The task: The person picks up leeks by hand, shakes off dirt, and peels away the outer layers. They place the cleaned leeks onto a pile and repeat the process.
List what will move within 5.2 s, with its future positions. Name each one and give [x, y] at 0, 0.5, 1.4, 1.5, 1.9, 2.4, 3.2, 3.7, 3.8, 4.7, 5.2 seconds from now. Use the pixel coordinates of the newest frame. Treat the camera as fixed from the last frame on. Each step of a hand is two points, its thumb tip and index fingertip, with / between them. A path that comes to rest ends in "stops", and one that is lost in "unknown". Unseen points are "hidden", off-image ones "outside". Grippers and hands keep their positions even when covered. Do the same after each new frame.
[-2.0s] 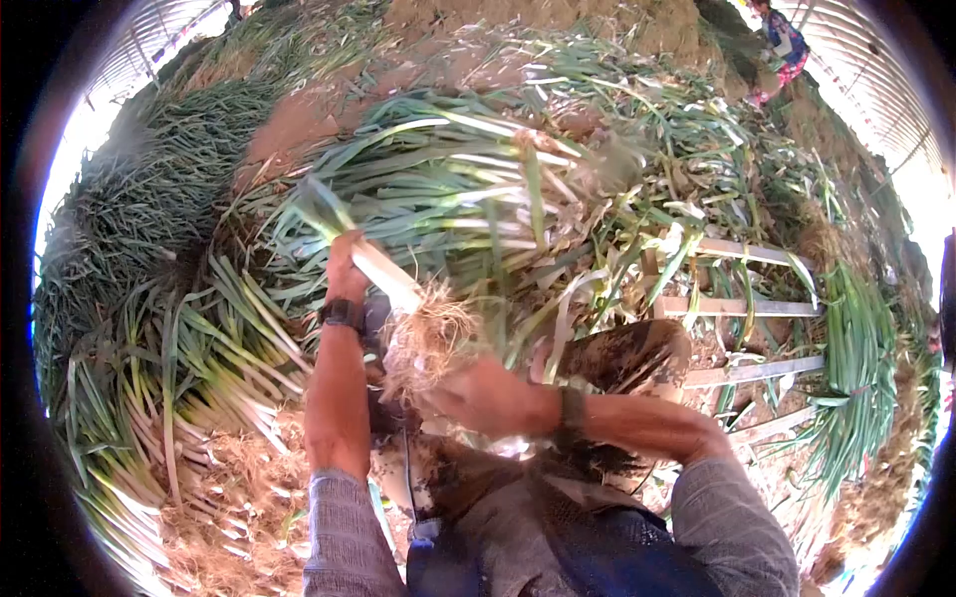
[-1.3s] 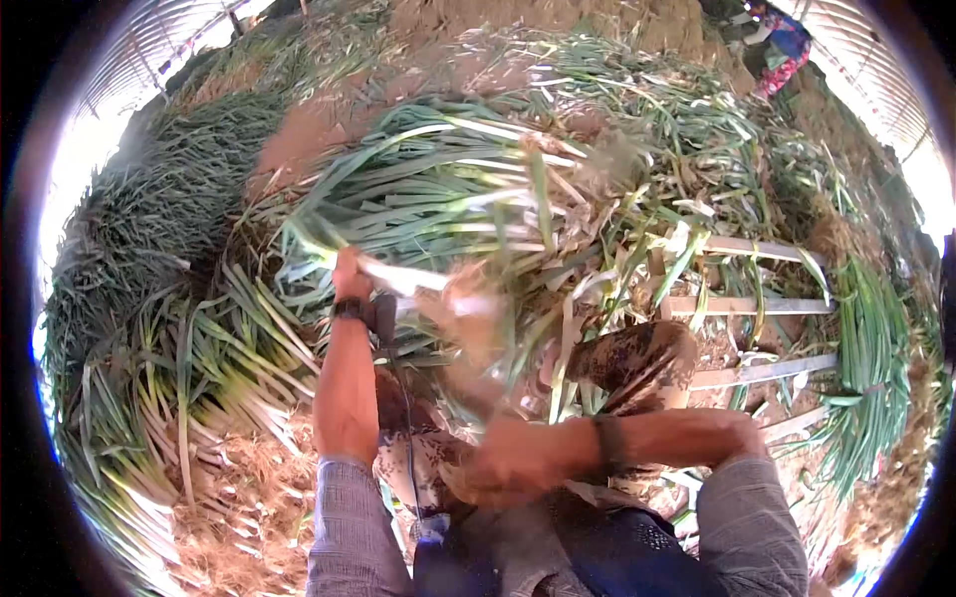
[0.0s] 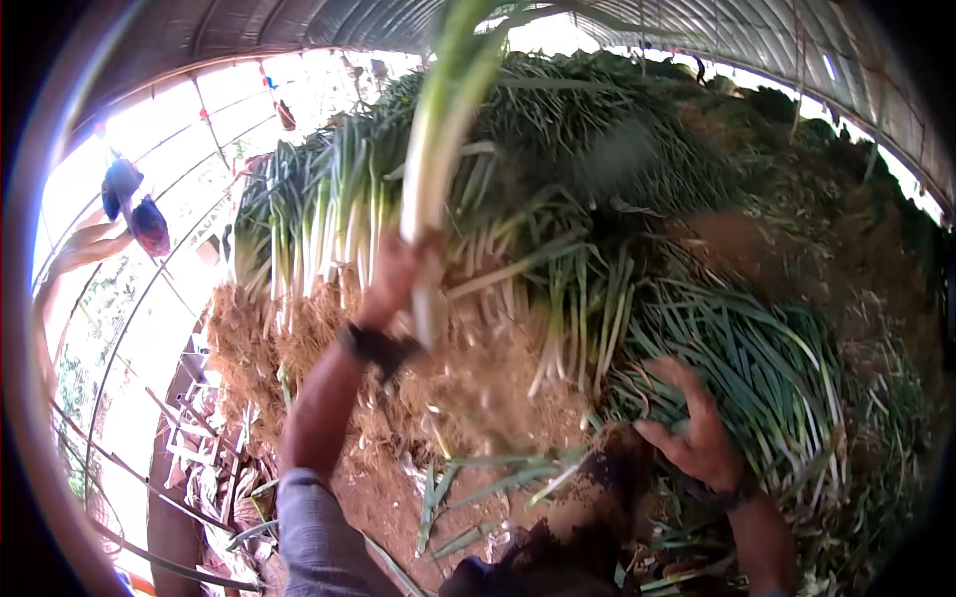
bunch of leeks: [433, 157] [388, 217] hidden hidden hidden hidden hidden hidden hidden hidden hidden
bunch of leeks: hidden hidden [787, 409] [787, 409] [787, 409] [787, 409] [783, 459] [772, 457] [774, 452] [821, 420] [751, 406]
left hand: [433, 228]/[431, 226] [481, 289]/[470, 274] [767, 431]/[767, 434] [770, 432]/[770, 435] [774, 449]/[774, 451] [773, 470]/[771, 468] [769, 480]/[773, 473] [756, 502]/[765, 488] [758, 503]/[766, 489] [772, 493]/[775, 492] [761, 400]/[751, 410]
right hand: [645, 427]/[669, 355] [719, 486]/[725, 476] [802, 441]/[814, 426] [791, 444]/[802, 427] [809, 536]/[810, 527] [803, 442]/[816, 425] [785, 487]/[792, 481] [768, 475]/[770, 477] [768, 472]/[772, 467] [825, 447]/[838, 434] [772, 451]/[785, 430]

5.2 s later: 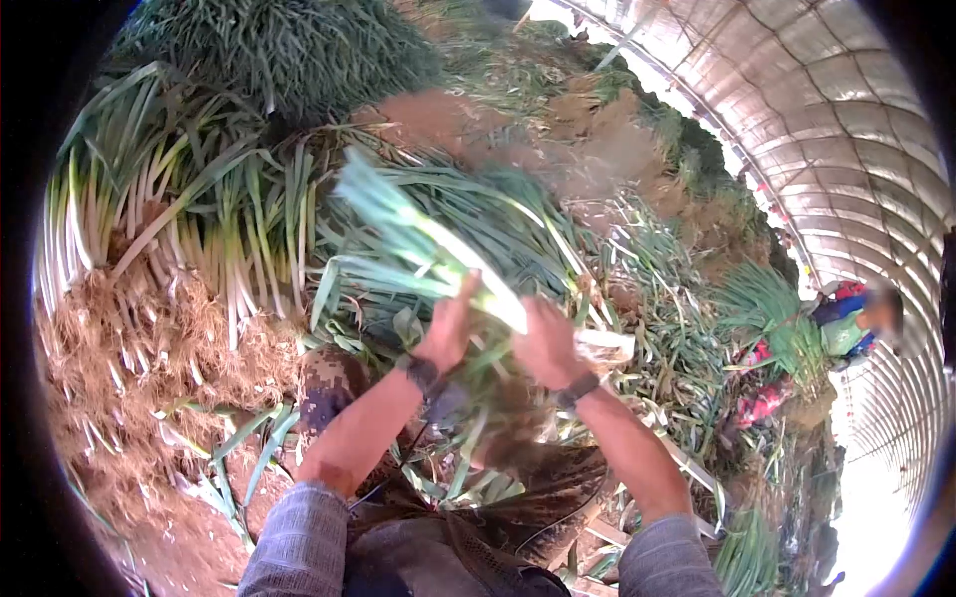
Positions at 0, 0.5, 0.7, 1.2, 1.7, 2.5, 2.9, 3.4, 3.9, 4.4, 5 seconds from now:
bunch of leeks: [471, 281] [441, 262] [443, 270] [425, 268] [424, 282] [466, 303] [473, 314] [468, 338] [475, 318] [484, 350] [484, 333]
left hand: [481, 273]/[473, 284] [421, 209]/[422, 215] [433, 212]/[435, 217] [425, 211]/[430, 218] [411, 219]/[410, 225] [480, 263]/[477, 261] [475, 263]/[477, 265] [456, 260]/[460, 261] [495, 302]/[480, 310] [497, 329]/[501, 329] [494, 301]/[501, 305]
right hand: [517, 323]/[524, 298] [609, 381]/[614, 366] [581, 335]/[583, 320] [507, 441]/[527, 444] [511, 473]/[518, 474] [480, 355]/[484, 343] [488, 365]/[487, 354] [491, 427]/[497, 399] [494, 406]/[502, 376] [511, 363]/[514, 350] [504, 401]/[510, 387]

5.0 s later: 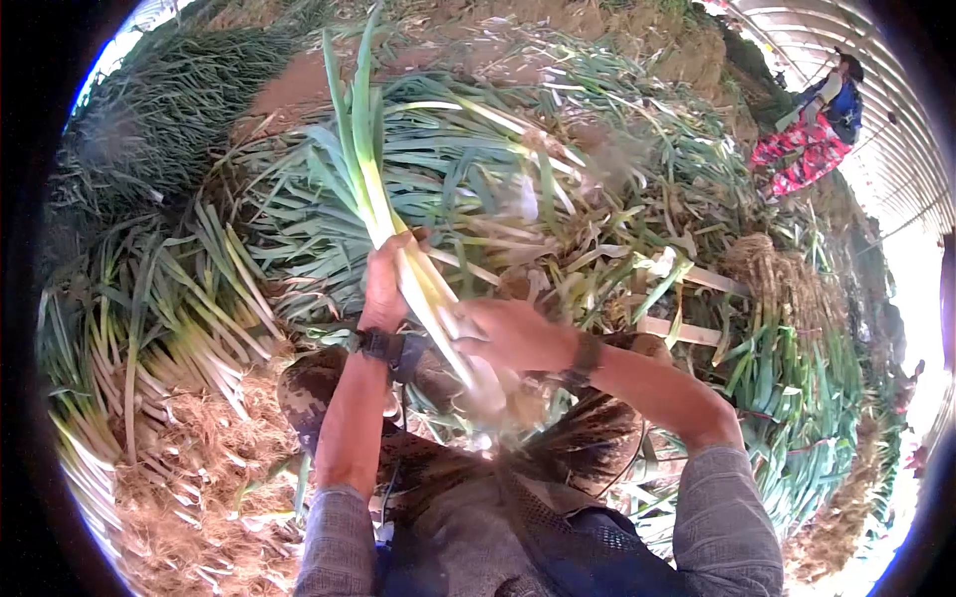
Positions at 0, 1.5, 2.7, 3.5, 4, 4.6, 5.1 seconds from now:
bunch of leeks: [411, 272] [344, 306] [381, 346] [395, 352] [397, 350] [391, 342] [400, 341]
pair of leeks: hidden hidden [468, 243] [489, 223] [502, 127] [375, 326] hidden
left hand: [402, 232]/[420, 227] [349, 278]/[354, 284] [389, 336]/[388, 346] [401, 350]/[401, 345] [395, 335]/[402, 340] [376, 335]/[397, 334] [377, 321]/[389, 312]
right hand: [467, 336]/[471, 313] [452, 278]/[450, 266] [513, 245]/[513, 219] [566, 239]/[560, 220] [638, 141]/[632, 138] [421, 343]/[429, 335] [462, 381]/[470, 370]

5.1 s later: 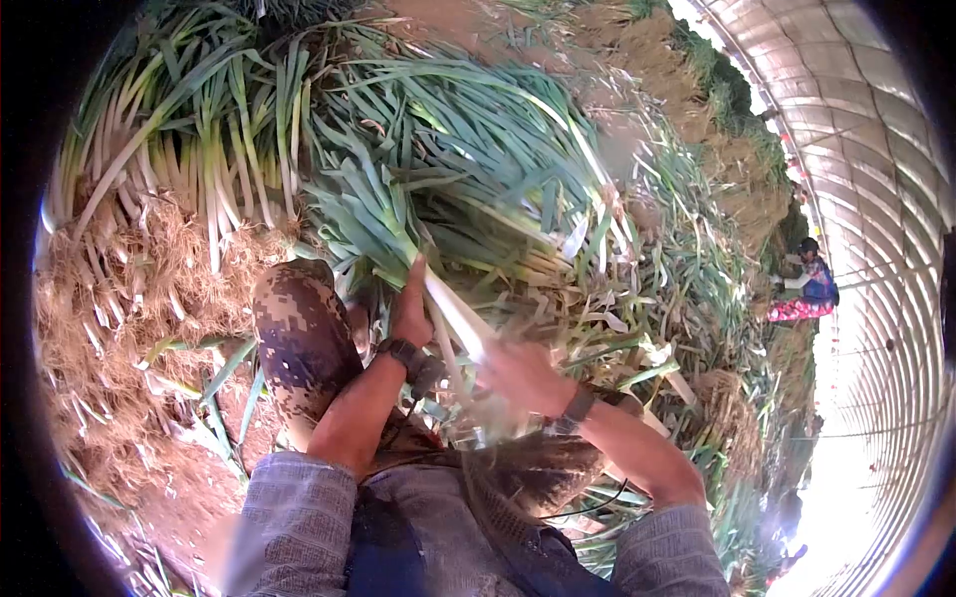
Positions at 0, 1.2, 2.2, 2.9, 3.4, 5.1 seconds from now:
left hand: [424, 261]/[431, 259] [417, 236]/[418, 238] [431, 239]/[427, 241] [431, 243]/[426, 254] [428, 259]/[410, 264] unknown
right hand: [480, 361]/[489, 354] [536, 397]/[546, 387] [560, 390]/[553, 371] [484, 374]/[487, 360] [456, 390]/[467, 387] [227, 286]/[235, 97]

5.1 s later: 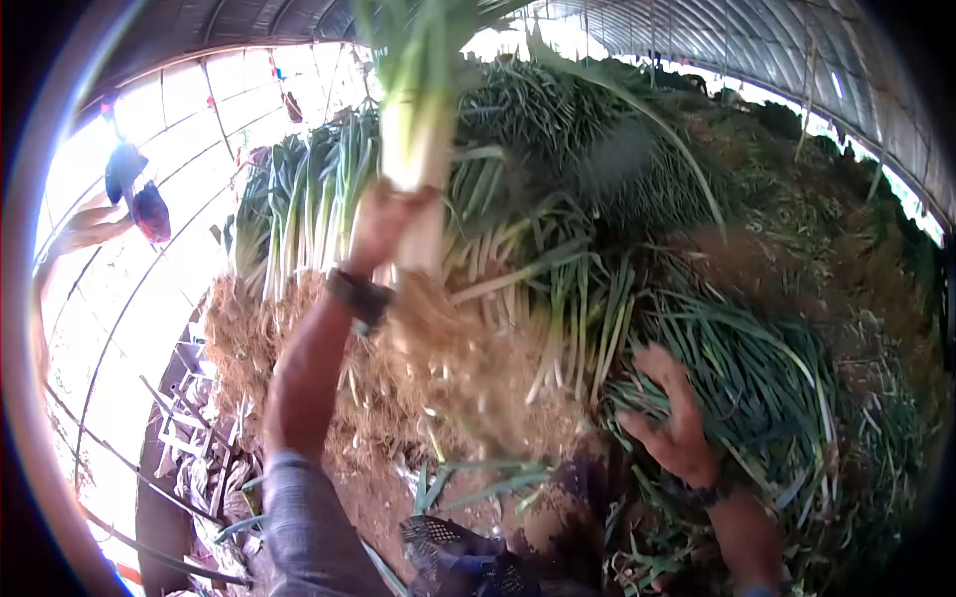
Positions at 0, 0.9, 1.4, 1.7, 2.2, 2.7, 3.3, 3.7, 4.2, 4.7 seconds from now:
bunch of leeks: hidden hidden [726, 489] [726, 489] [722, 502] [729, 498] [721, 511] [717, 510] [732, 519] [699, 531]
left hand: [431, 190]/[420, 185] [706, 374]/[706, 372] [748, 441]/[743, 445] [739, 446]/[735, 450] [743, 458]/[741, 458] [742, 469]/[745, 466] [749, 474]/[754, 467] [748, 494]/[751, 484] [718, 523]/[722, 515] [692, 526]/[699, 538]
right hand: [626, 417]/[656, 347] [740, 512]/[740, 512] [755, 516]/[762, 504] [751, 506]/[762, 491] [729, 529]/[738, 514] [739, 521]/[755, 502] [729, 536]/[732, 534] [725, 533]/[730, 531] [736, 553]/[741, 545] [703, 564]/[707, 558]

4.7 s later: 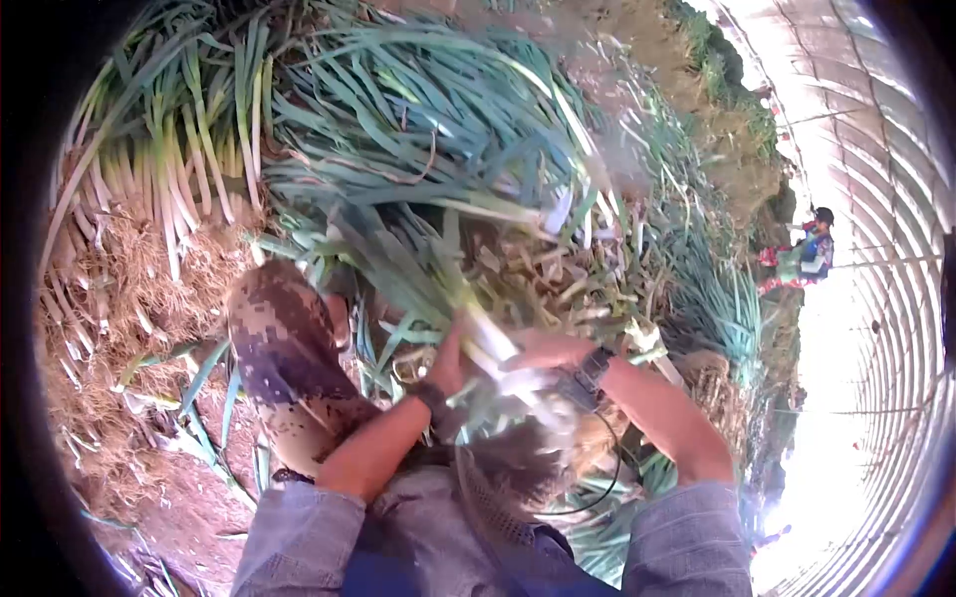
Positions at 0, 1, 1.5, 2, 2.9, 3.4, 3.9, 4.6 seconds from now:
bunch of leeks: [471, 321] [471, 322] [457, 338] [464, 340] [482, 336] [469, 350] [457, 341] [470, 334]
left hand: [457, 309]/[476, 314] [464, 289]/[468, 289] [453, 321]/[457, 319] [460, 316]/[464, 313] [457, 310]/[465, 314] [468, 329]/[472, 325] [452, 326]/[451, 326] [465, 311]/[478, 310]
right hand: [505, 364]/[503, 342] [736, 352]/[752, 324] [521, 367]/[521, 355] [500, 386]/[507, 392] [521, 405]/[503, 382] [516, 396]/[522, 387] [557, 394]/[558, 376] [493, 376]/[488, 361]

